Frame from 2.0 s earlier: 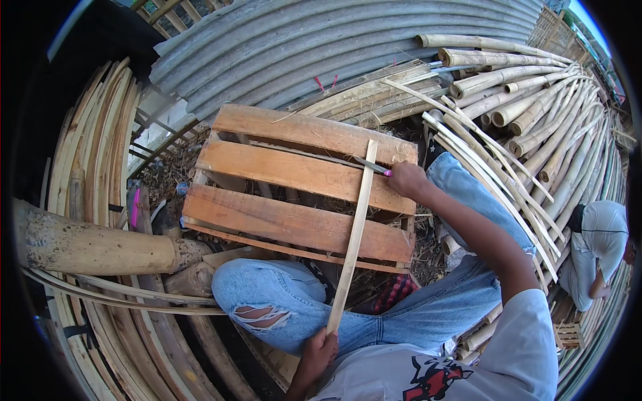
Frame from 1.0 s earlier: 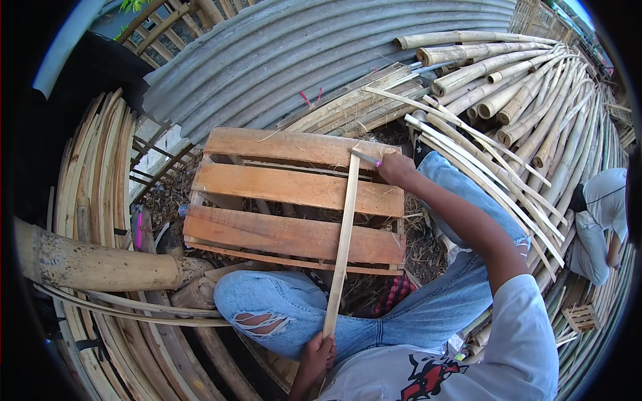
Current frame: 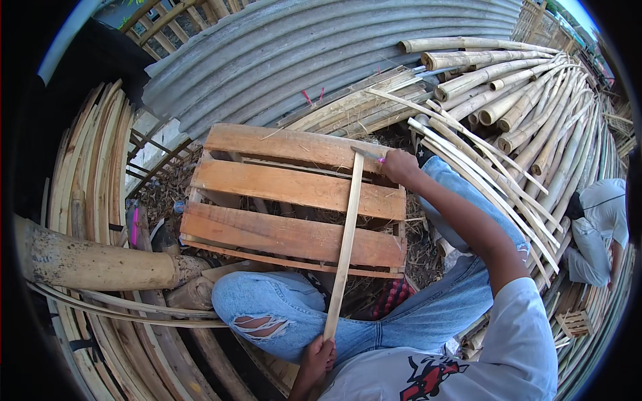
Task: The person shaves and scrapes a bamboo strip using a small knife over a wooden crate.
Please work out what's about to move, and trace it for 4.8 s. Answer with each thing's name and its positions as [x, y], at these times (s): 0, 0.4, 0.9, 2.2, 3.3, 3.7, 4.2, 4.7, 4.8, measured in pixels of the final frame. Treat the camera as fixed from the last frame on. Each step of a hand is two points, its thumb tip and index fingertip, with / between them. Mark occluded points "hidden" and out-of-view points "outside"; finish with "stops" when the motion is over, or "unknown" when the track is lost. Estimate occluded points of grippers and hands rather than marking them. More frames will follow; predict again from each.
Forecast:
small knife with pink handle: [377, 158] [379, 186] [379, 154] [378, 172] [387, 154] [369, 162] [364, 165] [366, 151] [356, 164]
left hand: [334, 339]/[333, 347] [334, 342]/[335, 350] [333, 337]/[334, 348] [332, 339]/[333, 350] [323, 341]/[322, 353] [323, 340]/[323, 353] stops
right hand: [386, 161]/[394, 164] [388, 187]/[397, 188] [386, 158]/[394, 162] [387, 179]/[395, 182] [389, 162]/[397, 164] [380, 164]/[388, 166] [377, 169]/[384, 170] [374, 156]/[382, 158] [369, 160]/[375, 161]

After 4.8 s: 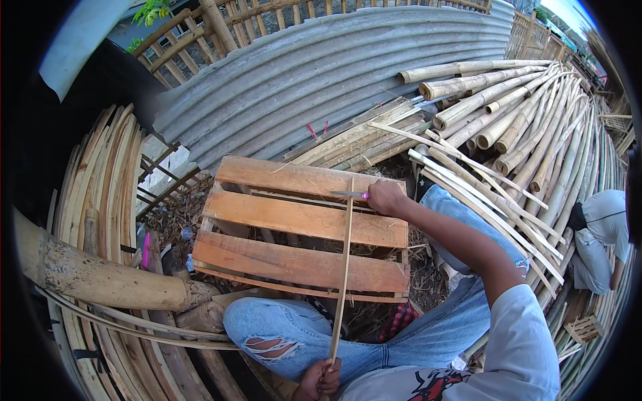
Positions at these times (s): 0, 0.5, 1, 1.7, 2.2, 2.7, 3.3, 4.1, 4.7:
long flat bamboo strip: [344, 275] [345, 274] [346, 274] [352, 278] [351, 279] [341, 270] [346, 263] [346, 246] [355, 266]
small knife with pink handle: [361, 195] [372, 202] [369, 197] [385, 194] [386, 193] [401, 179] [366, 224] [389, 210] [360, 288]
left hand: [329, 358]/[330, 370] [331, 359]/[334, 370] [334, 360]/[336, 372] [334, 364]/[341, 372] [332, 363]/[338, 370] [338, 321]/[340, 332] [346, 291]/[348, 296] [343, 303]/[343, 306] [349, 311]/[353, 311]
right hand: [373, 192]/[380, 192] [381, 201]/[388, 201] [381, 201]/[388, 201] [393, 198]/[401, 200] [397, 198]/[403, 201] [400, 191]/[405, 193] [353, 238]/[361, 242] [382, 217]/[380, 229] [362, 293]/[376, 293]

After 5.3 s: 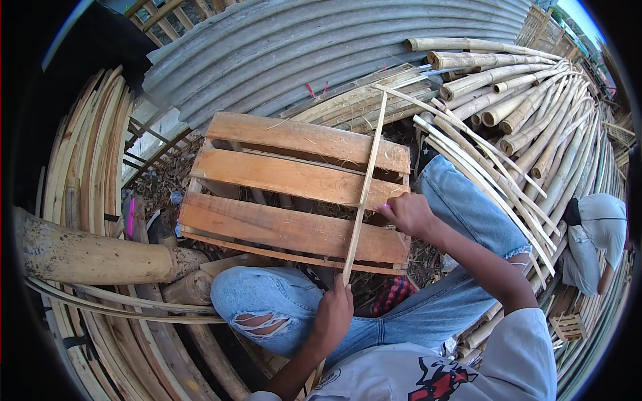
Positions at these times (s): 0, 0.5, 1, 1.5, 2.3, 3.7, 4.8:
long flat bamboo strip: [356, 233] [371, 248] [368, 240] [370, 242] [312, 213] [322, 209] [318, 204]
small knife with pink handle: [377, 208] [383, 195] [397, 175] [402, 166] [423, 115] [334, 226] [352, 142]
left hand: [349, 287]/[344, 284] [360, 295]/[354, 291] [355, 290]/[350, 288] [346, 317]/[343, 315] [306, 339]/[307, 335] [304, 287]/[307, 305] [302, 286]/[312, 305]
right hand: [374, 211]/[394, 218] [384, 203]/[401, 206] [398, 176]/[415, 187] [403, 167]/[420, 176] [423, 115]/[430, 127] [338, 224]/[356, 217] [347, 157]/[366, 164]

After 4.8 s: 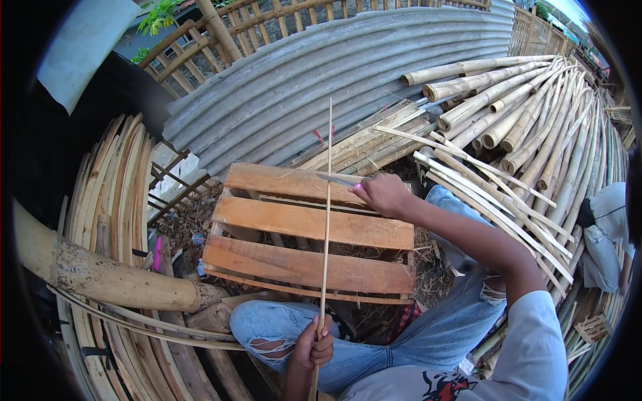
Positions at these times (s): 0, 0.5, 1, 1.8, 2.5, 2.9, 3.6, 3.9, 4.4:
long flat bamboo strip: [326, 244] [320, 250] [328, 243] [337, 267] [340, 275] [344, 268] [348, 268] [349, 267] [347, 273]
small knife with pink handle: [353, 185] [341, 239] [342, 263] [363, 211] [350, 232] [370, 278] [350, 293] [346, 306] [361, 256]
left hand: [314, 316]/[322, 332] [313, 321]/[324, 336] [320, 324]/[331, 340] [328, 290]/[346, 305] [342, 311]/[344, 308] [352, 310]/[353, 309] [344, 313]/[351, 317] stops
right hand: [349, 200]/[368, 204] [342, 243]/[359, 230] [347, 263]/[366, 250] [358, 221]/[373, 226] [342, 245]/[350, 254] [369, 283]/[376, 297] [350, 298]/[365, 301] [345, 310]/[362, 308] [371, 259]/[385, 257]

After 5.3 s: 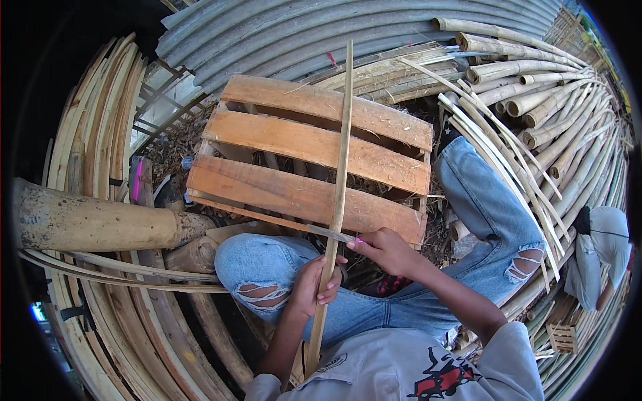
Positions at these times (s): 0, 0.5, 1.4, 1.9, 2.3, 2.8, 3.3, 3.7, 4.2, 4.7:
long flat bamboo strip: [339, 206] [341, 205] [342, 210] [342, 213] [342, 212] [342, 208] [347, 215] [351, 211] [355, 205] [358, 199]
small knife with pink handle: [348, 239] [354, 239] [351, 263] [344, 266] [344, 273] [343, 256] [378, 188] [376, 172] [374, 215] [362, 232]
left hand: [324, 256]/[343, 262] [334, 258]/[348, 263] [335, 286]/[337, 272] [337, 291]/[339, 286] [337, 283]/[340, 279] [342, 274]/[341, 273] [340, 274]/[345, 269] [332, 291]/[332, 276] [336, 329]/[339, 320] [321, 306]/[337, 319]
right hand: [352, 244]/[367, 252] [356, 243]/[371, 252] [352, 270]/[367, 274] [345, 269]/[364, 265] [345, 272]/[365, 267] [342, 266]/[360, 257] [369, 196]/[381, 212] [353, 194]/[374, 197] [374, 221]/[382, 241] [361, 242]/[380, 244]

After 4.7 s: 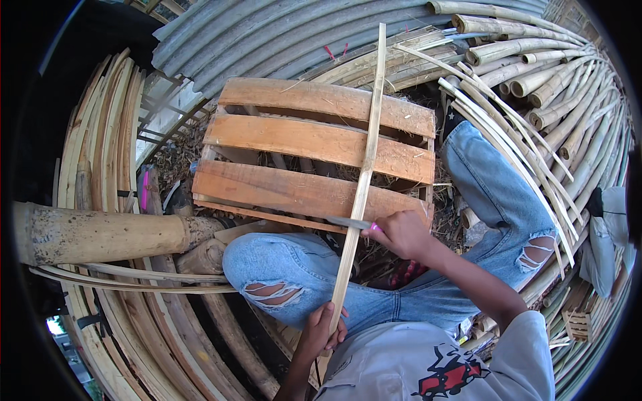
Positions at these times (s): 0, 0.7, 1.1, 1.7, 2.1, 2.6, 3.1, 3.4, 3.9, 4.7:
long flat bamboo strip: [362, 192] [366, 185] [371, 179] [371, 179] [387, 181] [387, 178] [382, 169] [382, 165] [385, 163] [379, 177]
small knife with pink handle: [367, 226] [380, 198] [389, 186] [373, 208] [402, 156] [416, 145] [391, 147] [387, 150] [395, 141] [382, 208]
left hand: [329, 302]/[347, 313] [349, 292]/[361, 304] [365, 291]/[358, 296] [364, 288]/[355, 294] [362, 305]/[361, 316] [362, 304]/[365, 310] [373, 297]/[360, 299] [375, 295]/[360, 297] [373, 293]/[358, 296] [347, 285]/[362, 301]
right hand: [366, 235]/[387, 236] [382, 203]/[403, 208] [382, 201]/[405, 206] [375, 211]/[400, 214] [399, 164]/[421, 173] [415, 151]/[434, 162] [389, 167]/[390, 157] [385, 165]/[385, 159] [391, 151]/[388, 155] [382, 213]/[398, 214]

